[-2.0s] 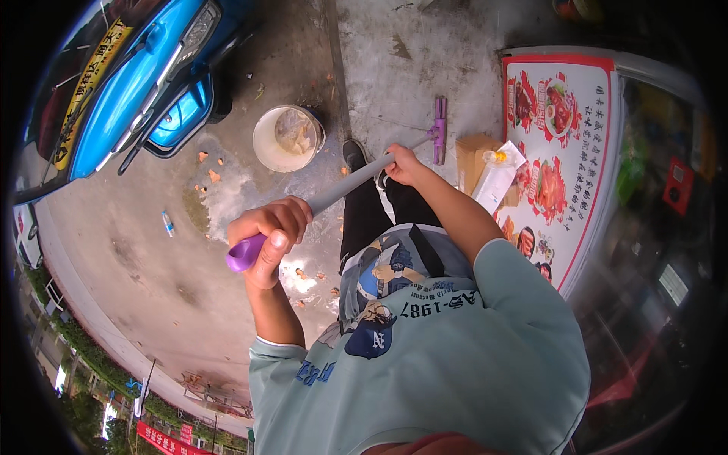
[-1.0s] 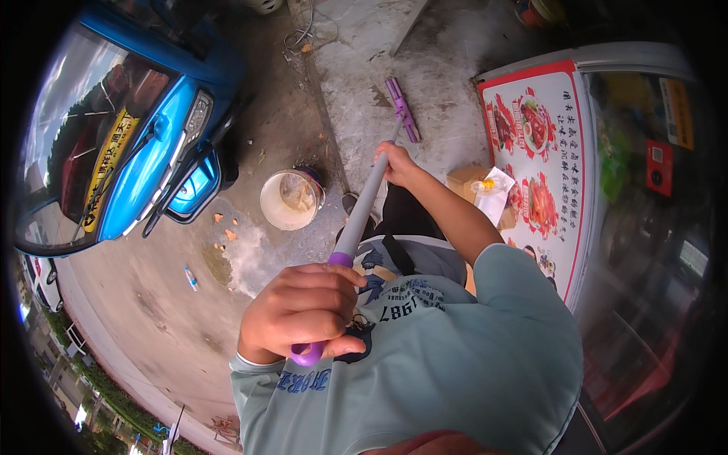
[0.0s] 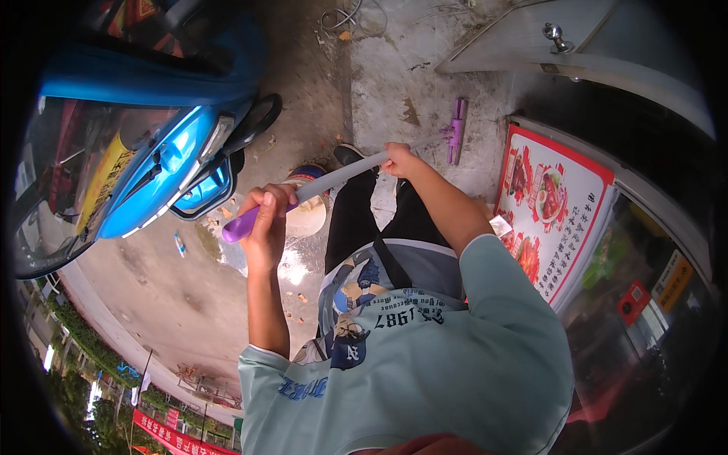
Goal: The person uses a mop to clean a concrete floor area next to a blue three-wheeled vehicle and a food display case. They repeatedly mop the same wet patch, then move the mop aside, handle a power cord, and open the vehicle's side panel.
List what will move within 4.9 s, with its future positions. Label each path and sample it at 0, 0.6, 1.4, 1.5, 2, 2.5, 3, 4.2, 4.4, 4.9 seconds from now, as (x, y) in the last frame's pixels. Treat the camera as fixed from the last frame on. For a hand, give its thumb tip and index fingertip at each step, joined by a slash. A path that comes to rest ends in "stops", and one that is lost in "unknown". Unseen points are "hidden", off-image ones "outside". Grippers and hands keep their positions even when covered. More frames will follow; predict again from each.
purple and grey mop: (373, 162) (279, 179) (431, 43) (425, 45) (342, 147) (347, 183) (391, 66) (374, 184) (425, 98) (395, 117)
left hand: (268, 198)/(274, 212) outside/(242, 440) (420, 92)/(421, 99) (398, 107)/(402, 115) (275, 305)/(291, 314) (362, 427)/(350, 411) (382, 143)/(381, 146) (400, 411)/(386, 399) (446, 231)/(435, 231) (361, 201)/(368, 211)
right hand: (383, 145)/(385, 146) (287, 150)/(291, 149) (421, 37)/(421, 38) (415, 44)/(416, 44) (343, 127)/(343, 127) (342, 146)/(346, 144) (383, 53)/(391, 49) (354, 151)/(356, 149) (410, 67)/(411, 69) (392, 90)/(390, 97)

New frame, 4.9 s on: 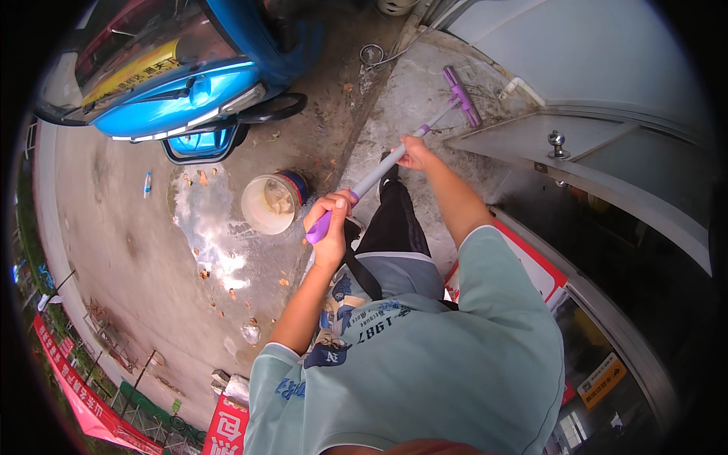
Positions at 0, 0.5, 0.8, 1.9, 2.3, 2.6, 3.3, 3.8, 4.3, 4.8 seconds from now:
purple and grey mop: (395, 156) (283, 216) (248, 263) (467, 258) (416, 238) (299, 254) (316, 309) (384, 270) (255, 255) (261, 263)
left hand: (341, 201)/(343, 212) (195, 286)/(200, 297) (174, 381)/(182, 385) (487, 305)/(470, 303) (408, 272)/(395, 285) (222, 347)/(228, 358) (285, 443)/(262, 434) (346, 310)/(340, 308) (153, 292)/(155, 307) (310, 441)/(279, 422)
right hand: (401, 136)/(396, 142) (297, 190)/(295, 201) (253, 236)/(253, 240) (466, 231)/(466, 235) (427, 211)/(428, 213) (321, 207)/(328, 208) (344, 239)/(347, 247) (413, 239)/(411, 243) (274, 231)/(272, 237) (249, 213)/(255, 214)

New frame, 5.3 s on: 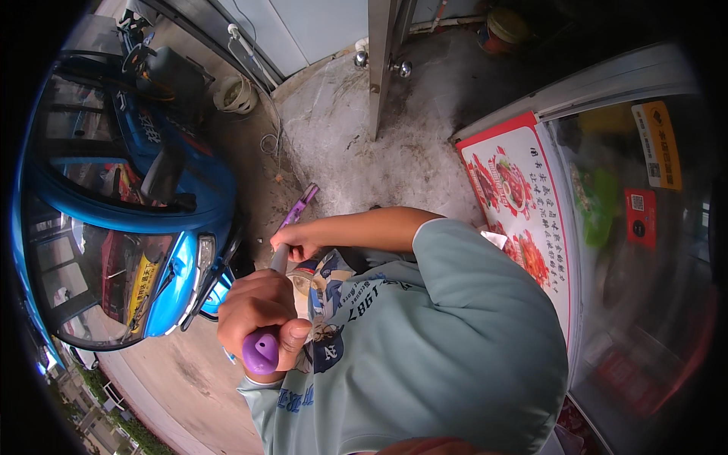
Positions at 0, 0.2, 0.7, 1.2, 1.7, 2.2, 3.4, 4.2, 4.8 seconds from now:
purple and grey mop: (281, 254) (301, 228) (328, 208) (310, 206) (295, 155) (261, 43) (288, 18) stops
left hand: (321, 330)/(286, 318) (324, 289)/(292, 282) (333, 307)/(310, 304) (303, 306)/(284, 294) (298, 156)/(280, 152) outside (282, 127)/(282, 128) (269, 207)/(272, 209) (278, 181)/(282, 186)
right hand: (275, 251)/(282, 250) (294, 221)/(302, 223) (324, 200)/(332, 201) (300, 191)/(307, 199) (286, 154)/(294, 158) (315, 101)/(314, 107) (297, 92)/(296, 95) (250, 106)/(248, 111) (340, 108)/(339, 110)

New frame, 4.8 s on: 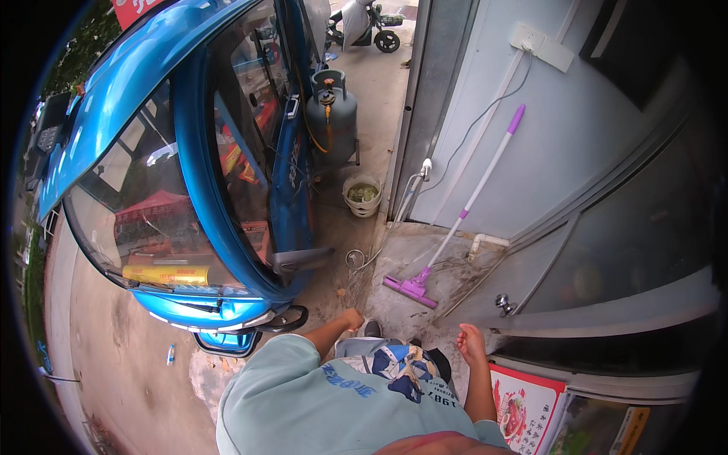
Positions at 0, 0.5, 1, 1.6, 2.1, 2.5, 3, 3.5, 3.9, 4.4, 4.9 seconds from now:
grey power cord with white plug: (468, 133) (468, 133) (468, 133) (468, 133) (468, 133) (468, 133) (468, 133) (468, 133) (468, 133) (481, 131) (440, 143)
left hand: (361, 320)/(360, 325) (384, 321)/(380, 323) (415, 346)/(419, 332) (490, 356)/(490, 352) (512, 338)/(514, 334) (483, 348)/(477, 346) (495, 343)/(496, 318) (334, 341)/(329, 333) (335, 391)/(338, 391) (336, 319)/(337, 318) (414, 218)/(401, 201)
right hand: (463, 325)/(460, 325) (479, 362)/(478, 362) (490, 383)/(489, 382) (519, 412)/(516, 412) (547, 386)/(544, 386) (543, 362)/(540, 358) (507, 375)/(496, 368) (493, 155)/(491, 152) (523, 83)/(534, 93) (533, 65)/(522, 77) (459, 45)/(468, 65)

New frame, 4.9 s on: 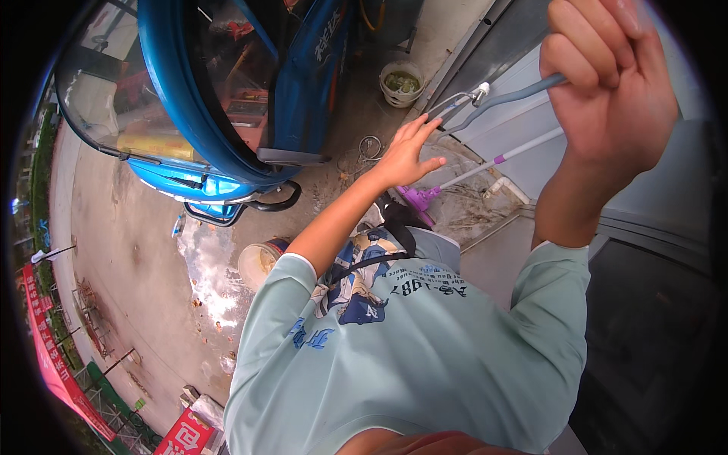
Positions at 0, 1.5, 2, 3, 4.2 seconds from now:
grey power cord with white plug: (512, 97) (311, 179) (438, 75) (146, 135) (372, 111)
left hand: (438, 153)/(432, 126) (315, 222)/(306, 211) (397, 103)/(361, 66) (85, 176)/(133, 179) (367, 113)/(371, 119)

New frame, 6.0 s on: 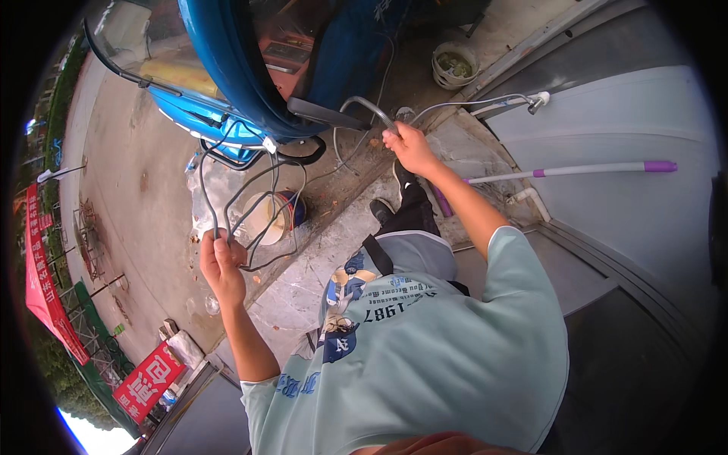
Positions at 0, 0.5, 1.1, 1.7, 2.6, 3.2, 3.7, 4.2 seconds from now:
grey power cord with white plug: (248, 205) (312, 213) (408, 110) outside outside outside outside outside
flexible metal faucet hose: (370, 108) (541, 126) (479, 104) stops
left hand: (212, 244)/(221, 244) (298, 209)/(290, 212) (366, 126)/(364, 139) outside unknown
right hand: (384, 136)/(390, 140) (565, 160)/(557, 159) (469, 97)/(471, 91) outside outside outside outside (489, 71)/(489, 69)

